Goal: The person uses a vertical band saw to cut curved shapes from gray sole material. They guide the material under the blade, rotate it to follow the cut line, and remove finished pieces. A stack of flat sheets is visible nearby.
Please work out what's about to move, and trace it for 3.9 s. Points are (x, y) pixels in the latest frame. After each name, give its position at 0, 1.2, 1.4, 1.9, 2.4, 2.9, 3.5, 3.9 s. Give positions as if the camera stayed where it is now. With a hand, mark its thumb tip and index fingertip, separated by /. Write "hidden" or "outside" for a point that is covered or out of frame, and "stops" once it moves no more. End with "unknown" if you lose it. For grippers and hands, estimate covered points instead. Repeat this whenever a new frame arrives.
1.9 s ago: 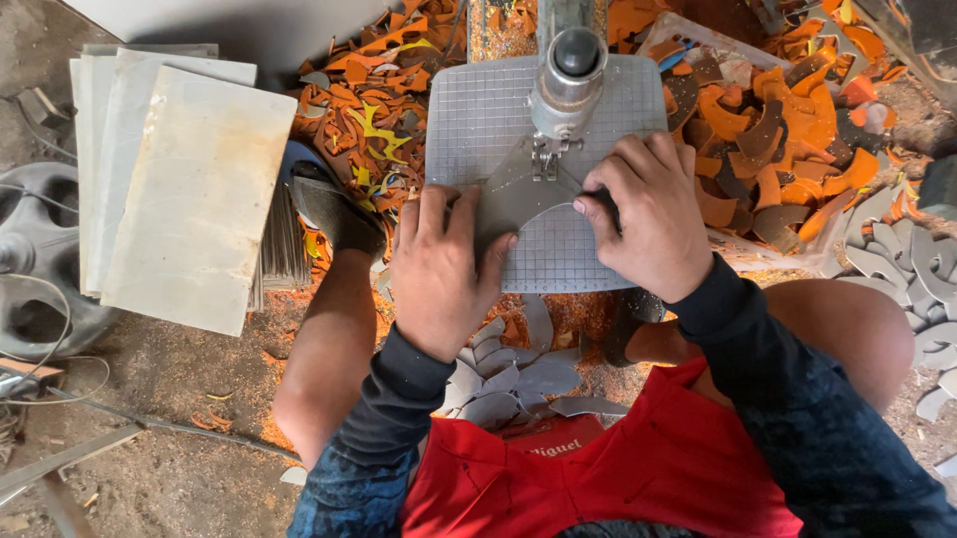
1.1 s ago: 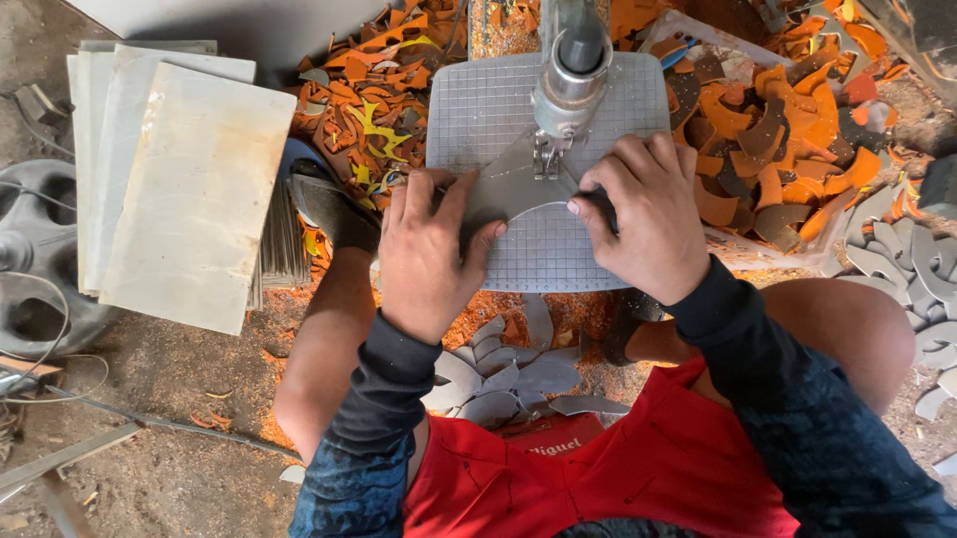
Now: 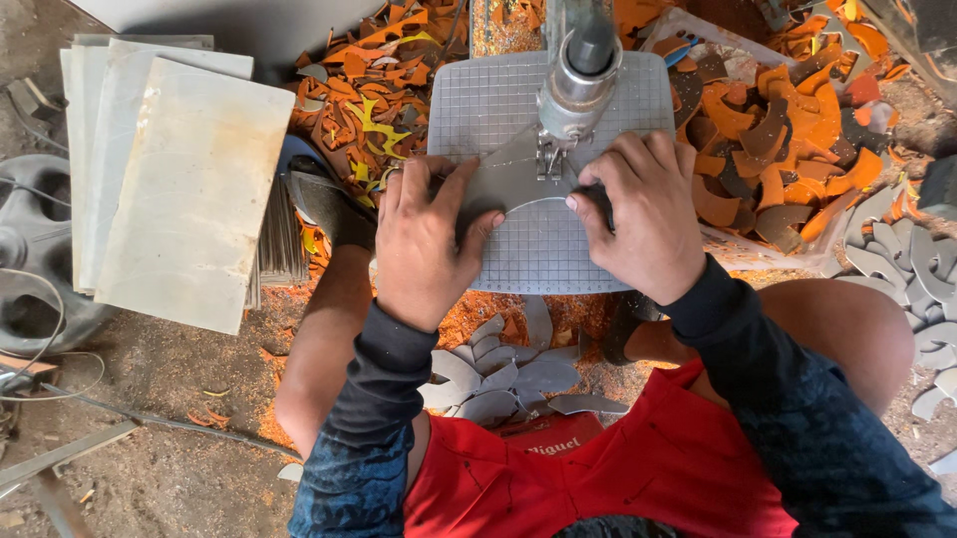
large gray sole material piece: (508, 179) (507, 171) (506, 169) (505, 174) (506, 180) (511, 203) (522, 227) (527, 226)
left hand: (496, 218)/(474, 161) (497, 210)/(473, 151) (497, 208)/(472, 150) (504, 213)/(473, 164) (512, 215)/(476, 175) (531, 230)/(481, 201) (517, 220)/(509, 184) (517, 215)/(511, 183)
right hand: (578, 200)/(590, 189) (575, 192)/(589, 178) (576, 191)/(589, 177) (581, 179)/(591, 167) (581, 172)/(601, 156) (578, 160)/(609, 145) (590, 196)/(584, 164) (578, 200)/(580, 162)

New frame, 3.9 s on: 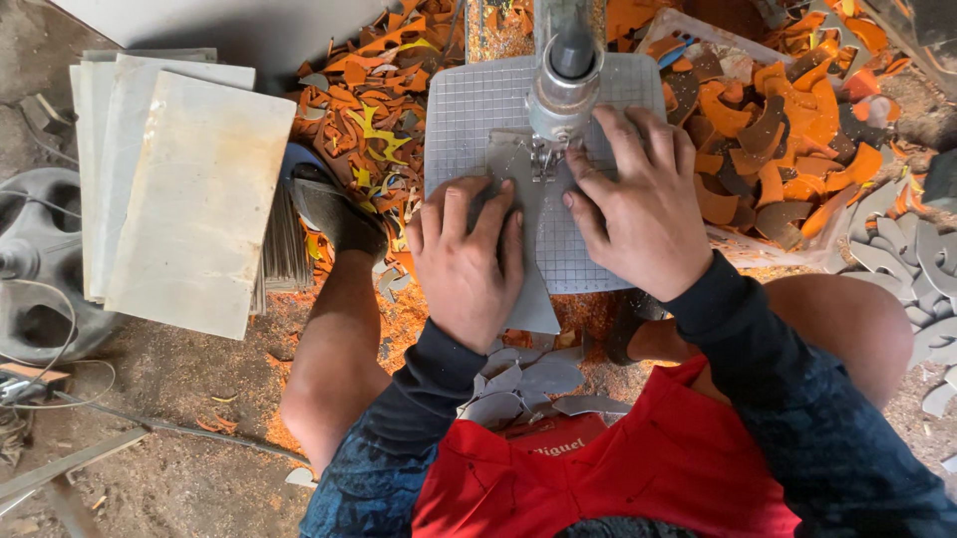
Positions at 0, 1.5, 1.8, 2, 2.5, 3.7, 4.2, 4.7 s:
large gray sole material piece: (525, 227) (530, 226) (529, 223) (529, 223) (527, 220) (518, 253) stops
small curved gray cutout: hidden hidden hidden hidden hidden (621, 139) (616, 178) (633, 230)
left hand: (514, 217)/(508, 185) (514, 193)/(510, 173) (513, 187)/(509, 167) (513, 183)/(509, 163) (514, 176)/(509, 159) (503, 206)/(499, 188) (499, 213)/(494, 193) (495, 202)/(483, 185)
right hand: (576, 201)/(577, 163) (573, 190)/(577, 161) (575, 187)/(581, 156) (575, 184)/(579, 158) (574, 181)/(582, 151) (624, 146)/(653, 118) (609, 182)/(625, 108) (597, 223)/(607, 214)

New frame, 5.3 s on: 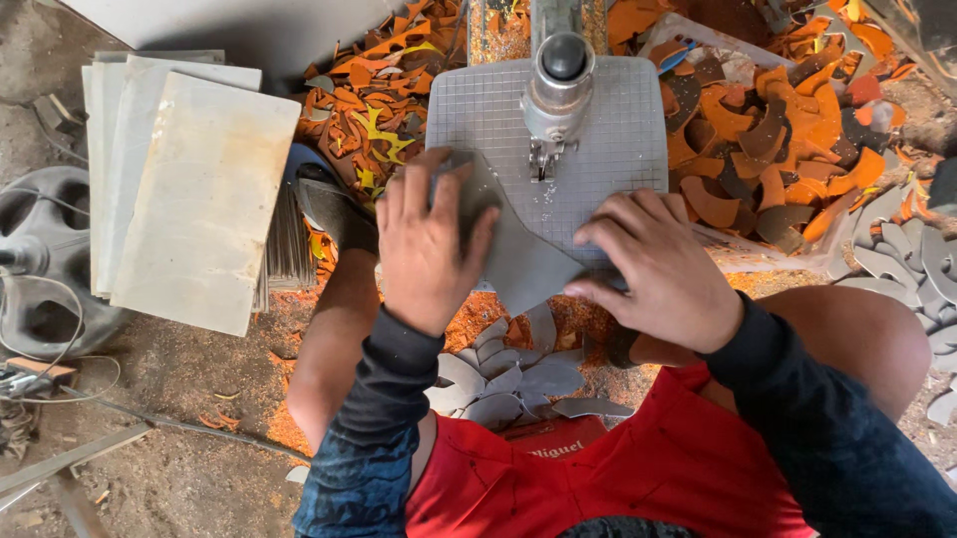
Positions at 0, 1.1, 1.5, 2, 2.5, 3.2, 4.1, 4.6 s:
large gray sole material piece: (511, 247) (511, 205) (511, 202) (512, 201) (512, 198) (509, 187) (509, 177) (509, 174)
left hand: (490, 214)/(461, 171) (542, 258)/(478, 144) (538, 253)/(481, 141) (538, 251)/(481, 135) (536, 249)/(481, 131) (529, 241)/(484, 121) (521, 233)/(489, 112) (524, 229)/(486, 110)
right hand: (570, 297)/(585, 245) (568, 215)/(580, 186) (568, 212)/(581, 185) (568, 208)/(579, 179) (563, 238)/(573, 195) (559, 246)/(571, 191) stops

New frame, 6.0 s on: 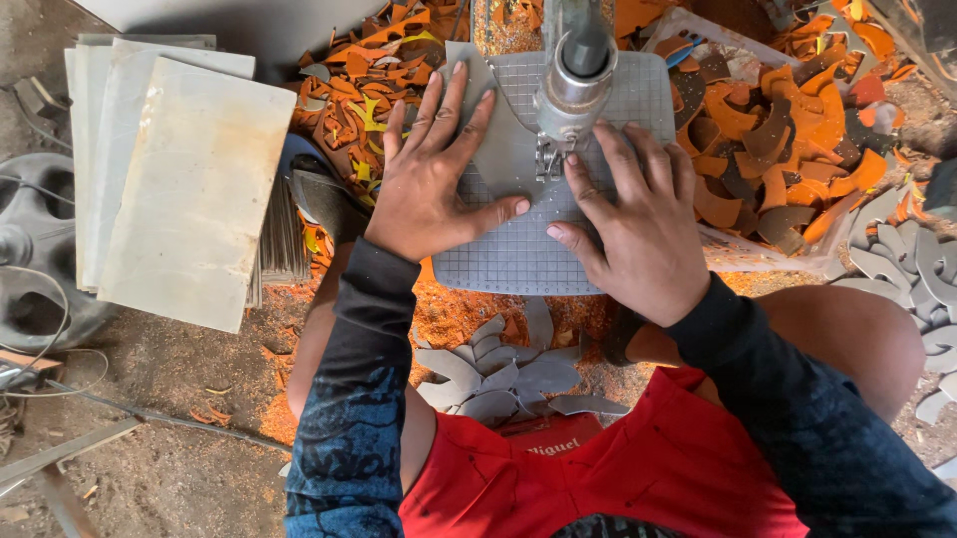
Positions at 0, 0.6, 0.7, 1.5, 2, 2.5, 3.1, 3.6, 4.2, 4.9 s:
large gray sole material piece: (507, 152) (507, 149) (506, 148) (505, 141) (507, 138) (481, 144) (498, 207) (506, 208) (502, 200) (498, 195)
small curved gray cutout: hidden hidden hidden hidden hidden (593, 171) (615, 184) (613, 207) hidden hidden
left hand: (527, 215)/(487, 96) (526, 210)/(484, 91) (525, 208)/(483, 91) (528, 200)/(485, 83) (530, 197)/(486, 79) (522, 192)/(443, 88) (505, 242)/(474, 177) (498, 249)/(470, 203) (489, 241)/(465, 193) (481, 234)/(459, 181)
right hand: (551, 233)/(575, 168) (547, 232)/(575, 162) (548, 231)/(575, 161) (548, 226)/(578, 151) (545, 222)/(581, 159) (571, 189)/(615, 122) (616, 190)/(630, 109) (596, 195)/(598, 174) (560, 228)/(569, 208) (555, 225)/(572, 205)

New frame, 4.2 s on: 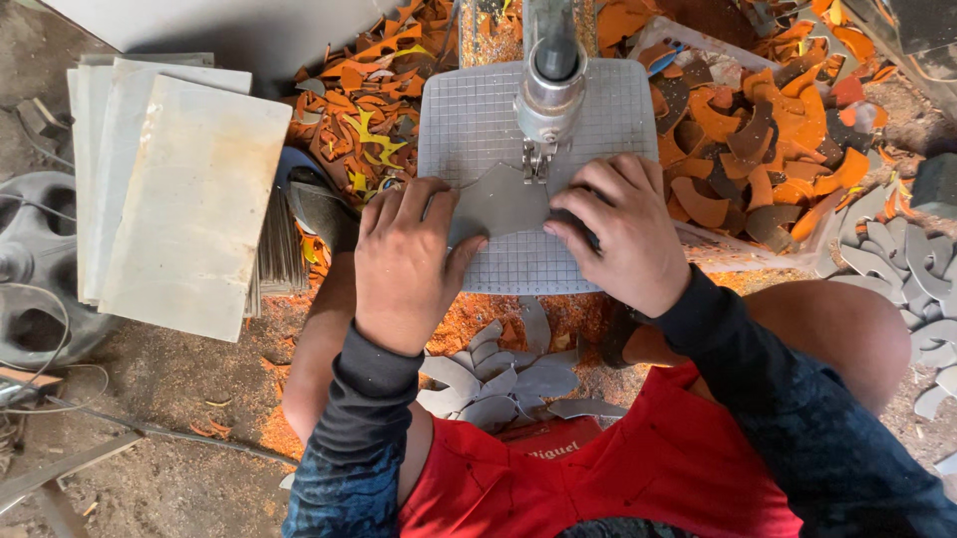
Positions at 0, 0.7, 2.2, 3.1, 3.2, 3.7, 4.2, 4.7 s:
large gray sole material piece: (493, 205) (490, 200) (483, 189) (485, 187) (484, 186) (493, 193) (503, 198) (505, 199)
left hand: (481, 245)/(457, 199) (474, 238)/(450, 186) (469, 221)/(450, 168) (476, 221)/(451, 173) (477, 222)/(452, 175) (489, 229)/(452, 194) (507, 234)/(468, 198) (516, 233)/(482, 188)
right hand: (551, 230)/(559, 211) (546, 228)/(562, 208) (535, 222)/(577, 221) (543, 213)/(579, 212) (544, 209)/(579, 210) (552, 205)/(592, 199) (564, 196)/(599, 190) (544, 268)/(554, 208)

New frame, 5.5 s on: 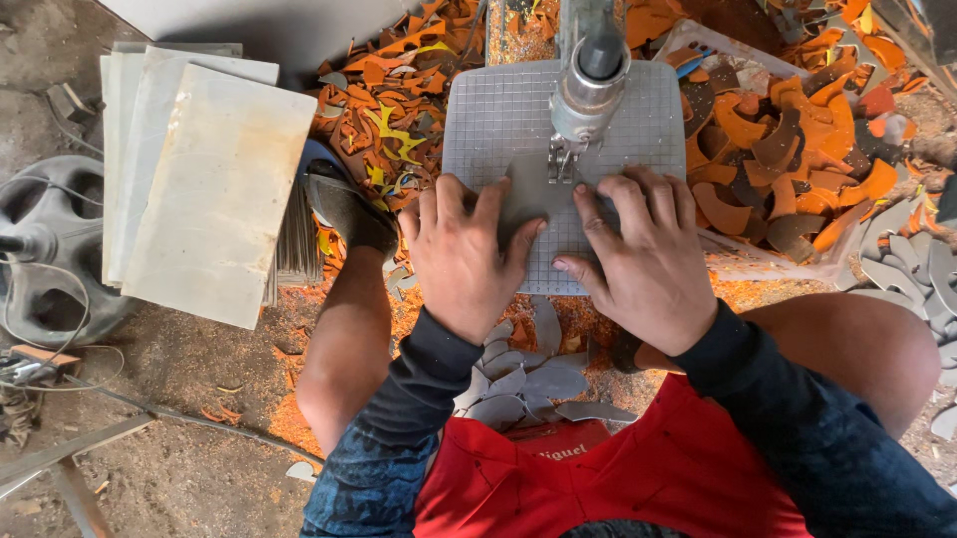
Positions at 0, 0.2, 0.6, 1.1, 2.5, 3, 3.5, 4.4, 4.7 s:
left hand: (540, 225)/(503, 182) (539, 223)/(504, 178) (544, 221)/(505, 183) (549, 215)/(509, 186) (519, 211)/(523, 175) (524, 206)/(524, 168) (527, 196)/(524, 158) (528, 186)/(523, 146) (527, 183)/(522, 144)
right hand: (561, 267)/(585, 197) (557, 267)/(587, 196) (557, 262)/(588, 190) (561, 249)/(588, 182) (581, 220)/(589, 168) (579, 216)/(588, 166) (577, 212)/(591, 163) (588, 198)/(592, 160) (589, 194)/(592, 162)

